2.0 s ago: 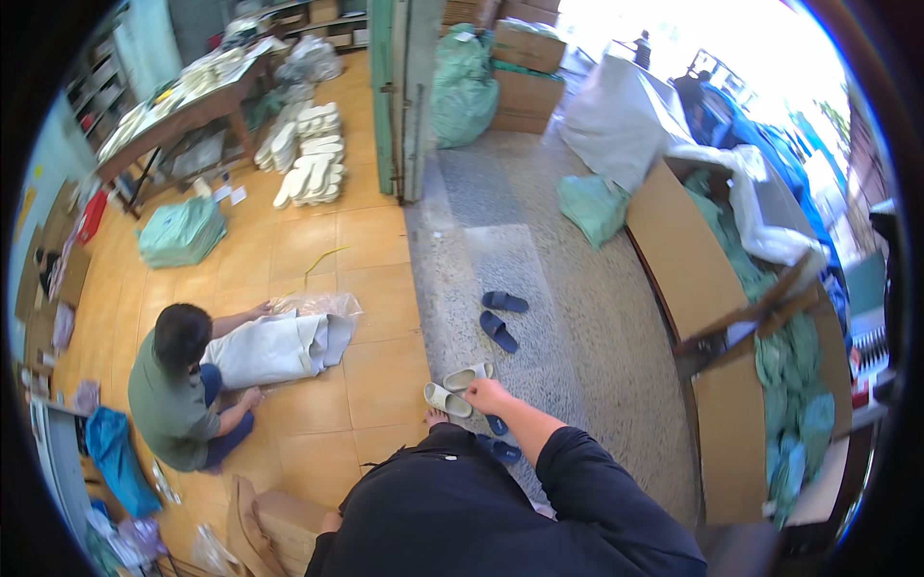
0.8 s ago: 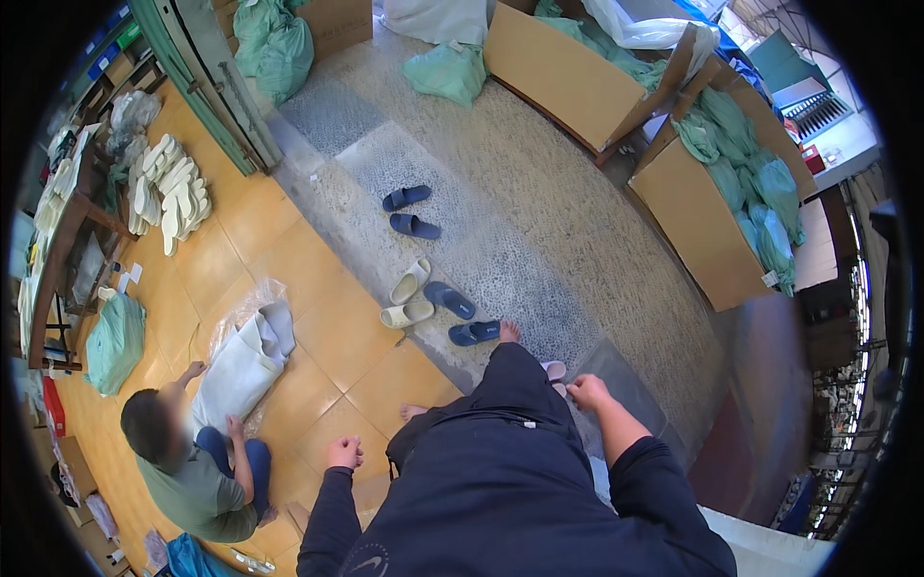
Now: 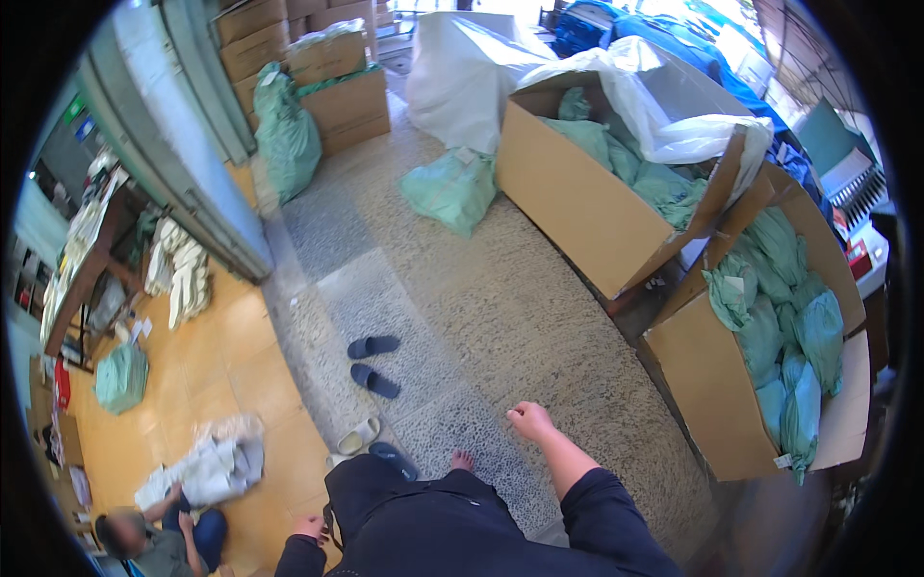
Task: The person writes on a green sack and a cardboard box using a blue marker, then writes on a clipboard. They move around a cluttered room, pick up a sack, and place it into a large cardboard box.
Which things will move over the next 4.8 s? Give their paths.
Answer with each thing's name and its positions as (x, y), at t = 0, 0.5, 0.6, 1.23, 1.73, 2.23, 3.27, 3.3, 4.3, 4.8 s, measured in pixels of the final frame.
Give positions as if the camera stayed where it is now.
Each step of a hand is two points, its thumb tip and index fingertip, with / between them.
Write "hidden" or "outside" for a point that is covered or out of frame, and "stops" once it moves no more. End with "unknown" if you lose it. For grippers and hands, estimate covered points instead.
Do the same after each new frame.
white plastic cover sheet: (642, 108) (642, 108) (642, 108) (642, 108) (642, 108) (621, 98) (612, 42) (610, 40) (608, 72) (608, 72)
large cardboard box flap: (541, 89) (541, 89) (541, 89) (541, 89) (541, 89) (557, 97) (502, 66) (503, 67) (542, 68) (542, 68)
left hand: (318, 515)/(322, 519) (351, 388)/(346, 397) (360, 330)/(357, 339) (395, 278)/(391, 285) (472, 117)/(466, 115) (577, 93)/(585, 79) (486, 17)/(478, 17) (487, 17)/(480, 18) (531, 27)/(526, 26) (405, 184)/(401, 191)
right hand: (510, 414)/(513, 417) (542, 381)/(544, 390) (547, 360)/(548, 369) (588, 239)/(592, 247) (621, 186)/(620, 195) (663, 157)/(660, 170) (651, 36)/(655, 38) (648, 38)/(651, 39) (577, 146)/(579, 151) (574, 199)/(577, 207)

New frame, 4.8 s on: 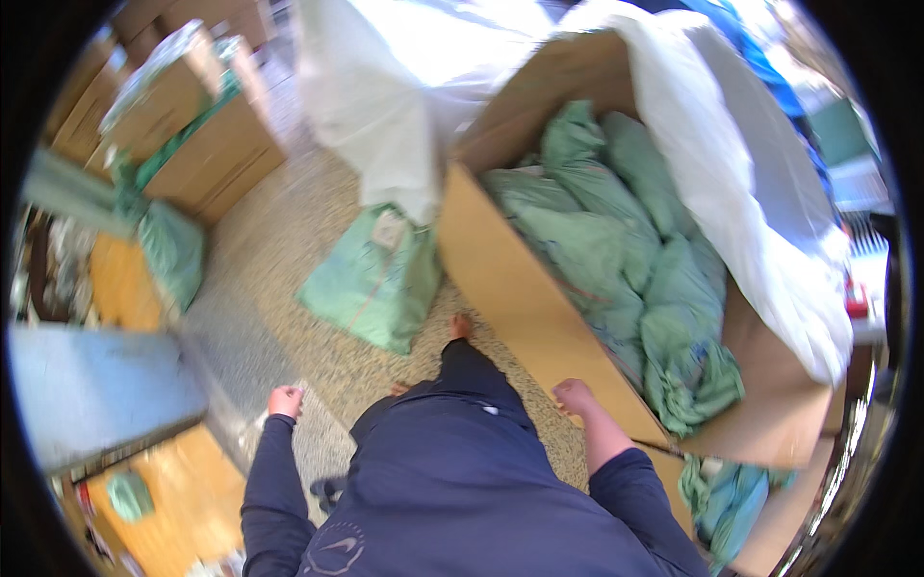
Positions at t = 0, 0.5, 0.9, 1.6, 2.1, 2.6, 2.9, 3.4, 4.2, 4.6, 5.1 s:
green woven sack with white label: (374, 277) (374, 277) (374, 277) (379, 279) (378, 284) (389, 288) (379, 333) (324, 389) (545, 223) (686, 226) (686, 226)
left hand: (302, 391)/(300, 398) (350, 425)/(348, 426) (406, 406)/(401, 416) (333, 276)/(317, 270) (319, 285)/(315, 287) (336, 315)/(333, 330) (351, 413)/(359, 417) (351, 457)/(349, 460) (474, 137)/(464, 140) (502, 349)/(485, 341) (372, 365)/(372, 370)
right hand: (552, 390)/(554, 393) (471, 302)/(477, 303) (423, 262)/(435, 271) (432, 258)/(437, 262) (438, 249)/(438, 256) (431, 260)/(437, 268) (403, 298)/(407, 305) (326, 362)/(338, 367) (649, 217)/(643, 223) (597, 310)/(592, 310) (594, 330)/(593, 335)

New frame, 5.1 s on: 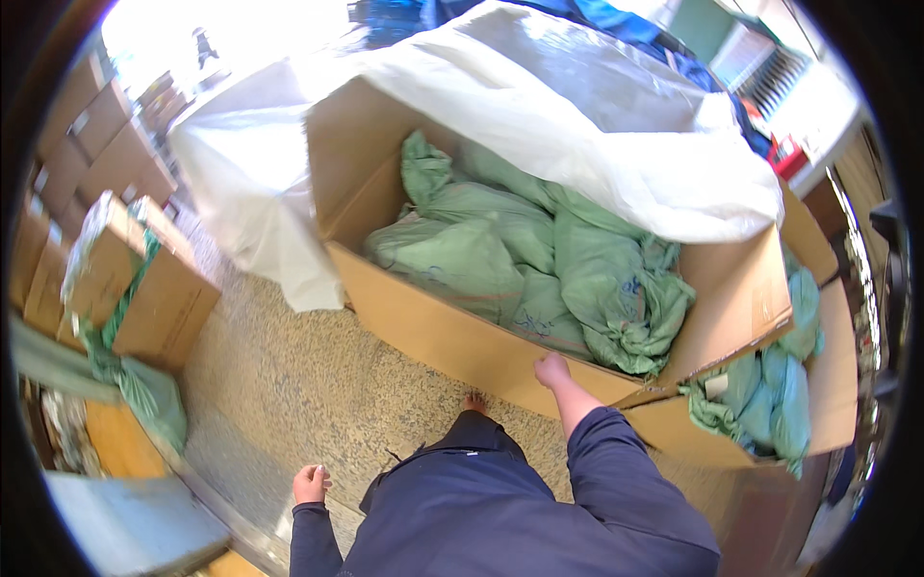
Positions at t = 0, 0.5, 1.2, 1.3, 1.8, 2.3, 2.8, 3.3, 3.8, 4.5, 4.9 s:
left hand: (319, 469)/(323, 472) (321, 574)/(326, 576) outside outside outside outside outside outside outside outside outside
right hand: (535, 362)/(539, 366) (384, 449)/(389, 443) (252, 478)/(257, 472) (243, 468)/(247, 462) (232, 474)/(237, 467) (288, 568)/(285, 558) outside outside outside outside outside

